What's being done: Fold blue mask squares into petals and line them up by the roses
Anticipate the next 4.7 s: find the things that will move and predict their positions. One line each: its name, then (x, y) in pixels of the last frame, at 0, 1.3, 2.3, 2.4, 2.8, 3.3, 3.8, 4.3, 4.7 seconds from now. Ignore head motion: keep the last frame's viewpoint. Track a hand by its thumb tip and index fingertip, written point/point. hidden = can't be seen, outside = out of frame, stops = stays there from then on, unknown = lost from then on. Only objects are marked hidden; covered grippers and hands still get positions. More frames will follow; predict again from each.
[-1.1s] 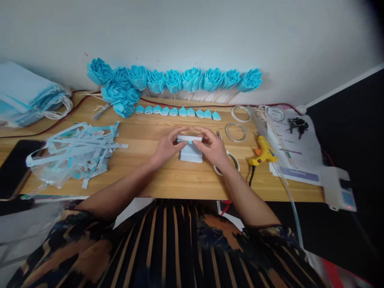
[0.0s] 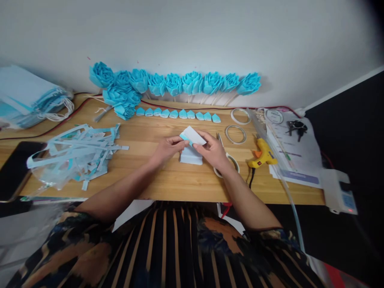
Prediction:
blue and white mask fabric piece: (192, 137) (192, 139) (190, 139) (190, 139) (191, 138) (190, 138) (190, 137) (184, 135) (187, 135)
right hand: (193, 145)/(191, 132) (192, 146)/(190, 133) (196, 141)/(192, 135) (196, 141)/(192, 135) (191, 147)/(190, 132) (191, 148)/(190, 131) (192, 147)/(191, 130) (195, 148)/(186, 139) (193, 146)/(189, 147)

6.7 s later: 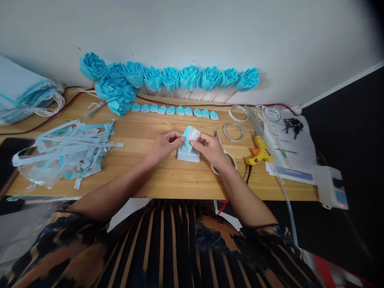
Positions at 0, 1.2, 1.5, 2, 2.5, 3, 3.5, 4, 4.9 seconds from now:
right hand: (190, 142)/(192, 144) (193, 140)/(193, 138) (196, 143)/(191, 142) (196, 143)/(190, 142) (195, 140)/(188, 137) (188, 144)/(189, 149) (194, 138)/(197, 144) (193, 140)/(196, 146) (199, 133)/(197, 142)

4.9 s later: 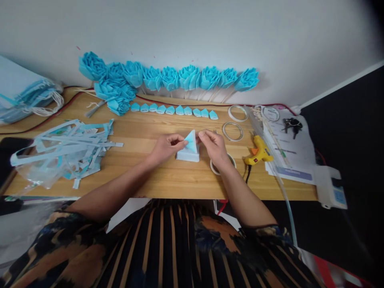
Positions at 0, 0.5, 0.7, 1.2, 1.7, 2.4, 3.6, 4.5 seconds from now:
blue and white mask fabric piece: (191, 142) (189, 141) (186, 137) (185, 136) (186, 135) (187, 137) (187, 145) (188, 144)
right hand: (198, 133)/(196, 142) (191, 141)/(194, 146) (197, 137)/(192, 134) (191, 143)/(187, 142) (189, 142)/(191, 142) (189, 144)/(186, 133) (190, 142)/(187, 143) (190, 143)/(188, 138)

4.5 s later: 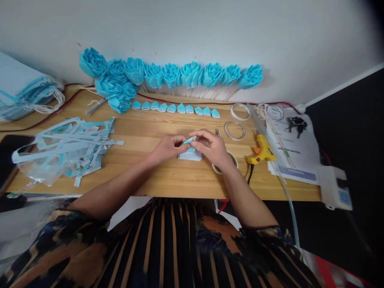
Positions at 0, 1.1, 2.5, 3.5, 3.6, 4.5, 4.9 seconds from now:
left hand: (191, 146)/(183, 150) (194, 143)/(186, 147) (192, 142)/(186, 147) (188, 137)/(183, 144) stops
right hand: (192, 142)/(190, 136) (197, 139)/(185, 140) (192, 141)/(195, 142) (191, 142)/(193, 144) (191, 143)/(193, 144) (192, 142)/(193, 133) (192, 141)/(192, 133)

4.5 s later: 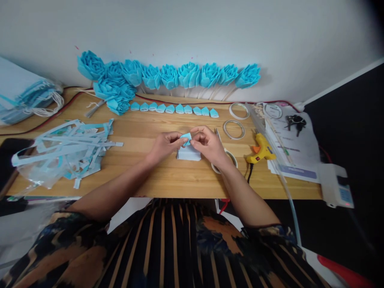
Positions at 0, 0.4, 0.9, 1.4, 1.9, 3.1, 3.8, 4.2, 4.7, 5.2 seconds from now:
left hand: (189, 139)/(184, 145) (188, 140)/(183, 146) (191, 148)/(179, 153) (192, 148)/(183, 152) (192, 144)/(183, 149) (188, 141)/(183, 146) (187, 137)/(183, 142) (189, 140)/(183, 145) stops
right hand: (190, 142)/(191, 133) (191, 141)/(190, 133) (188, 143)/(189, 143) (190, 142)/(187, 143) (192, 142)/(183, 141) (194, 137)/(189, 139) (191, 140)/(193, 142) (194, 136)/(196, 139) (191, 138)/(193, 141) (191, 138)/(194, 141)

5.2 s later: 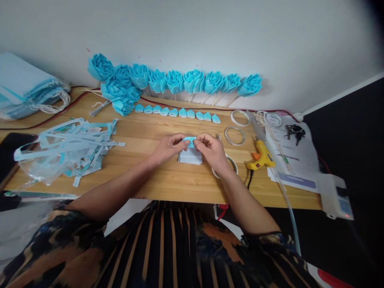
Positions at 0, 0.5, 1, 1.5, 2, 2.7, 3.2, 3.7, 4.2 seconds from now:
blue and white mask fabric piece: (190, 142) (188, 142) (188, 142) (184, 138) (183, 138) (182, 136) (198, 155) (211, 164) (216, 165)
thin roll of white tape: (235, 135) (235, 135) (235, 135) (235, 135) (235, 135) (236, 136) (223, 141) (218, 147) (218, 147)
left hand: (192, 143)/(186, 148) (191, 146)/(186, 148) (191, 144)/(185, 146) (186, 139)/(181, 143) (184, 138)/(180, 141) (184, 137)/(180, 140) (204, 158)/(198, 159) (211, 165)/(213, 168) (216, 166)/(218, 168)
right hand: (194, 141)/(196, 144) (193, 142)/(196, 145) (192, 143)/(195, 146) (237, 127)/(233, 125) (253, 151)/(249, 145) (236, 145)/(234, 144) (230, 158)/(227, 156) (225, 164)/(223, 166) (232, 164)/(222, 164)

